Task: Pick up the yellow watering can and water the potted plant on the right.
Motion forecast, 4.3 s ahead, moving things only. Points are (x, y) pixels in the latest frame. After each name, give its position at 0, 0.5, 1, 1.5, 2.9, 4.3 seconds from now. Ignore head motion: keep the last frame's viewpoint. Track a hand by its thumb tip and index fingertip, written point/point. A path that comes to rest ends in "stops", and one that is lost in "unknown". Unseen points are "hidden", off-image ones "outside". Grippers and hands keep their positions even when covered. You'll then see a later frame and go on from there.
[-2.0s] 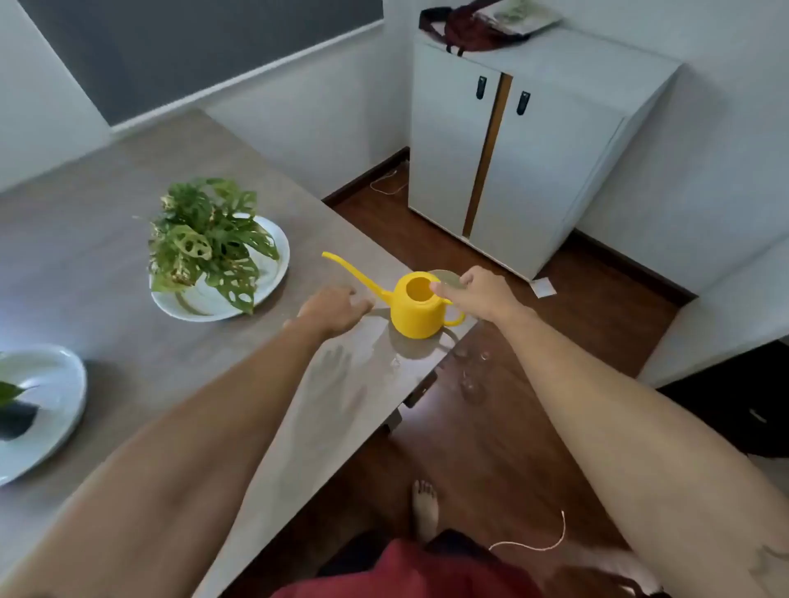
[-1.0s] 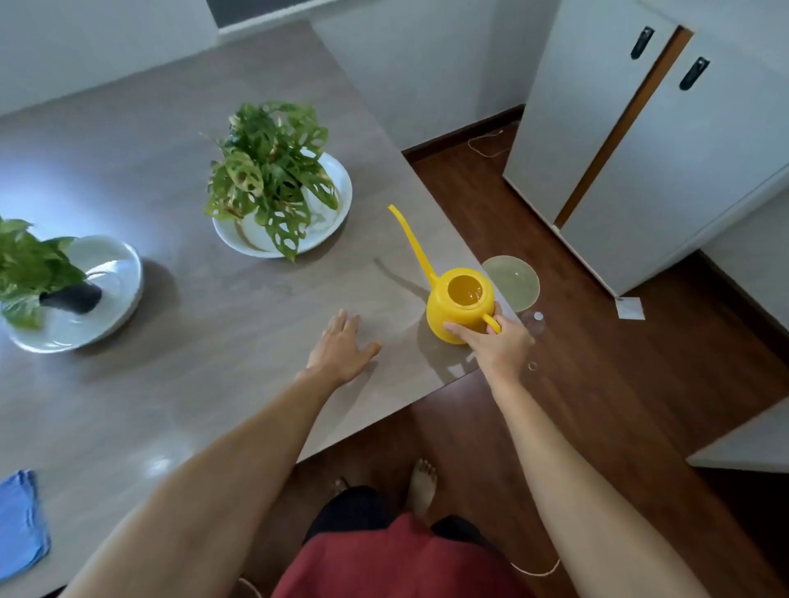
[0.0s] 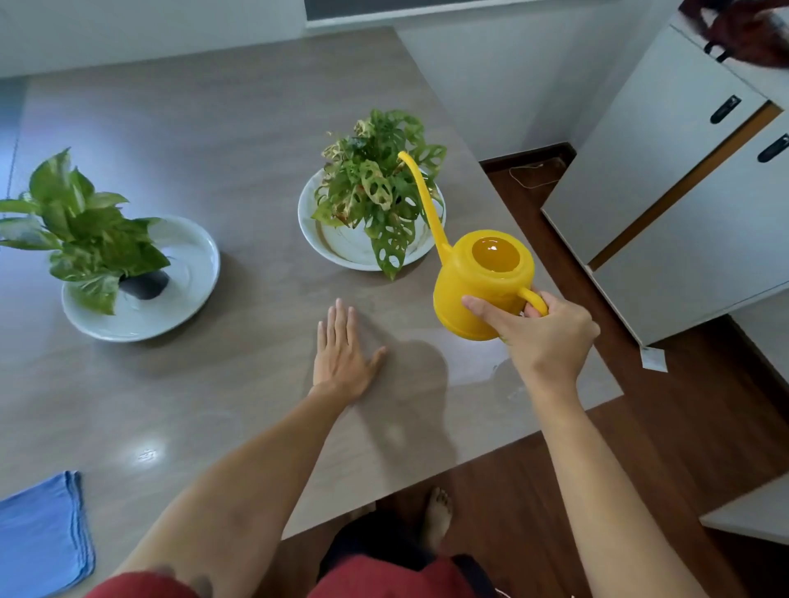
yellow watering can: (483, 285) (460, 269) (450, 270) (444, 258) (460, 246) (457, 269)
right hand: (467, 295)/(516, 323) (445, 273)/(494, 308) (436, 274)/(485, 306) (428, 258)/(475, 286) (442, 245)/(503, 278) (442, 270)/(495, 303)

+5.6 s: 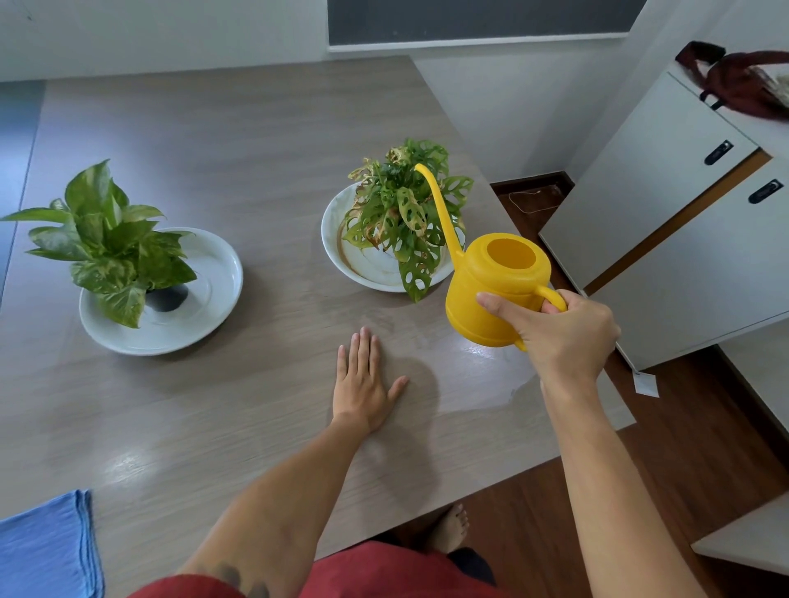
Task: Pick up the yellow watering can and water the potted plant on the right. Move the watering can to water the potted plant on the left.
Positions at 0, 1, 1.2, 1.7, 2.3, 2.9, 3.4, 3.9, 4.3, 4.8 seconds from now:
yellow watering can: (497, 290) (497, 289) (503, 296) (513, 315) (502, 300) (495, 298) (534, 330) (534, 355) (462, 364) (311, 355)
left hand: (404, 374)/(371, 336) (405, 372)/(370, 335) (404, 374)/(370, 336) (404, 374)/(370, 335) (404, 374)/(370, 336) (404, 373)/(371, 335) (441, 385)/(404, 350) (437, 408)/(392, 377) (386, 426)/(331, 405) (276, 426)/(222, 413)
right hand: (481, 288)/(530, 320) (483, 288)/(530, 318) (487, 297)/(534, 324) (498, 317)/(549, 349) (487, 298)/(530, 329) (478, 306)/(529, 337) (526, 345)/(547, 361) (526, 376)/(565, 390) (454, 388)/(490, 379) (303, 379)/(345, 365)

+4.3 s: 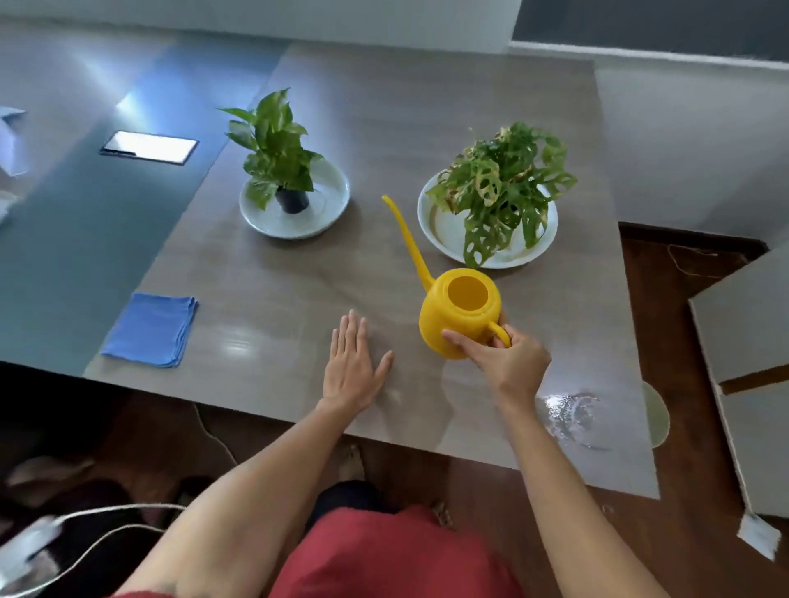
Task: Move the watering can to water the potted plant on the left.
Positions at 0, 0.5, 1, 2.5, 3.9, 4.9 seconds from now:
yellow watering can: (460, 313) (346, 251) (301, 213) (295, 196) (293, 177) (298, 193)
left hand: (389, 351)/(360, 320) (312, 310)/(286, 289) (291, 293)/(279, 273) stops
right hand: (444, 329)/(479, 337) (332, 265)/(367, 271) (290, 221)/(322, 234) (276, 196)/(321, 213) (276, 176)/(318, 191) (283, 195)/(322, 201)

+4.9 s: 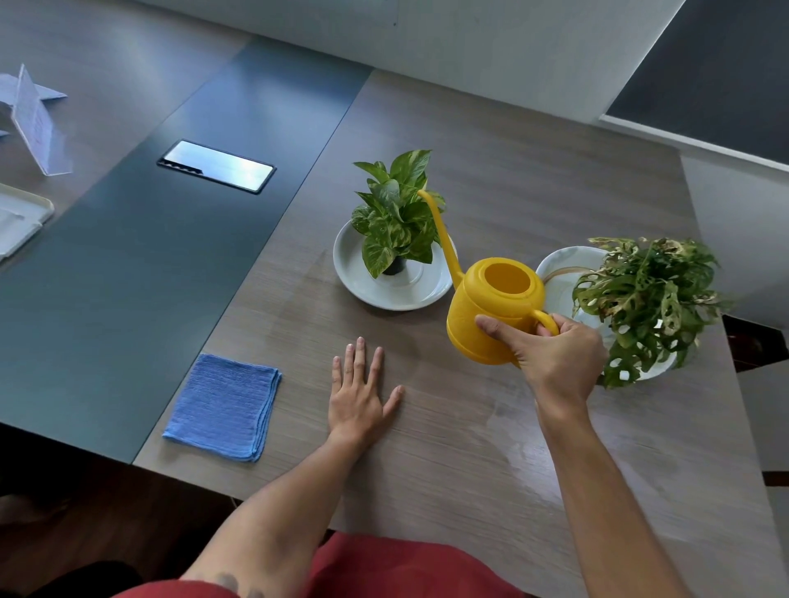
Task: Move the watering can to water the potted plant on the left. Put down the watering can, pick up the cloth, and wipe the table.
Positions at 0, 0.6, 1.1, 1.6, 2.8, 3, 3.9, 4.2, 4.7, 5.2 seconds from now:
yellow watering can: (494, 311) (495, 311) (489, 315) (485, 319) (494, 321) (508, 340) (706, 555) (741, 576) (735, 567) (755, 578)
left hand: (397, 385)/(374, 350) (398, 385)/(374, 349) (399, 384)/(375, 348) (398, 385)/(374, 348) (400, 384)/(374, 347) (415, 398)/(387, 360) (658, 554)/(624, 493) (653, 557)/(625, 497) (657, 556)/(627, 497) (627, 530)/(592, 476)
right hand: (479, 312)/(522, 325) (480, 313)/(522, 330) (474, 320)/(515, 336) (469, 326)/(513, 344) (489, 345)/(519, 358) (517, 374)/(550, 394) outside outside outside (729, 546)/(755, 532)

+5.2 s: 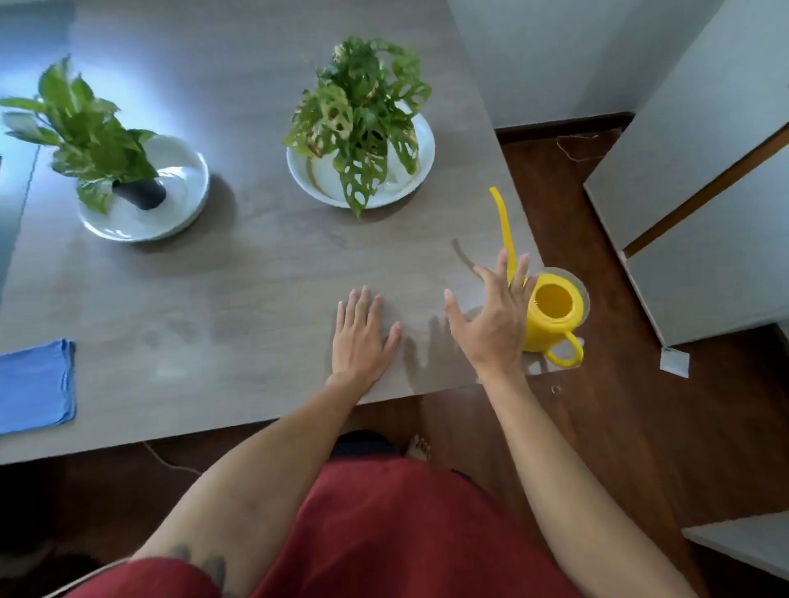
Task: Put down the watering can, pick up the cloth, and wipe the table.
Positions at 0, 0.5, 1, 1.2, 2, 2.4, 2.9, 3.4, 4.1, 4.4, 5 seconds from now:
folded blue cloth: (31, 387) (31, 387) (31, 387) (37, 388) (54, 235) (46, 270) (39, 379) (188, 382) (338, 354) (339, 355) (433, 341)
left hand: (396, 322)/(375, 296) (224, 347)/(202, 333) (50, 365)/(35, 355) (56, 367)/(45, 346) (79, 219)/(71, 202) (76, 256)/(65, 236) (71, 358)/(52, 336) (221, 366)/(200, 338) (314, 326)/(316, 307) (289, 305)/(288, 281) (359, 273)/(356, 244)
right hand: (451, 292)/(477, 273) (267, 319)/(284, 285) (137, 318)/(154, 285) (133, 303)/(149, 271) (157, 295)/(177, 265) (156, 294)/(174, 263) (214, 306)/(232, 276) (329, 320)/(346, 291) (354, 317)/(371, 285) (297, 348)/(318, 311) (400, 322)/(427, 294)

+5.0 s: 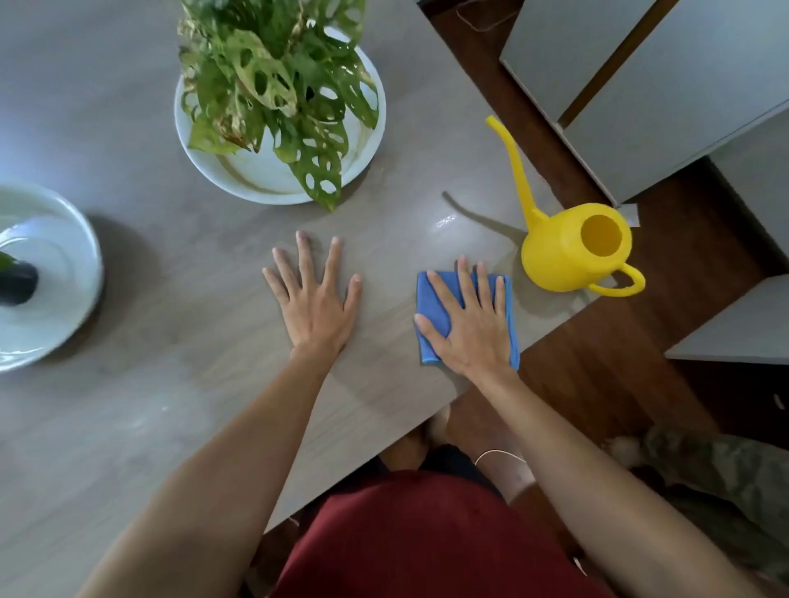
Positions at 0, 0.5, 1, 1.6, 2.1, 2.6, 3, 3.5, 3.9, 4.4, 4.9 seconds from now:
folded blue cloth: (466, 319) (439, 277) (459, 245) (440, 128) (465, 171) (420, 174) (349, 274) (177, 347) (170, 407) (173, 229) (164, 258)
left hand: (353, 278)/(332, 242) (356, 279)/(333, 244) (340, 252)/(306, 222) (339, 253)/(307, 221) (339, 252)/(306, 221) (337, 251)/(304, 219) (220, 324)/(179, 304) (48, 433)/(7, 422) (38, 435)/outside (89, 393)/(21, 396) (87, 392)/(16, 395)
right hand: (425, 314)/(440, 270) (398, 275)/(415, 233) (421, 232)/(448, 200) (415, 112)/(423, 87) (440, 151)/(460, 126) (389, 159)/(401, 130) (316, 269)/(316, 234) (138, 357)/(125, 319) (130, 425)/(108, 391) (139, 231)/(138, 192) (126, 267)/(123, 231)

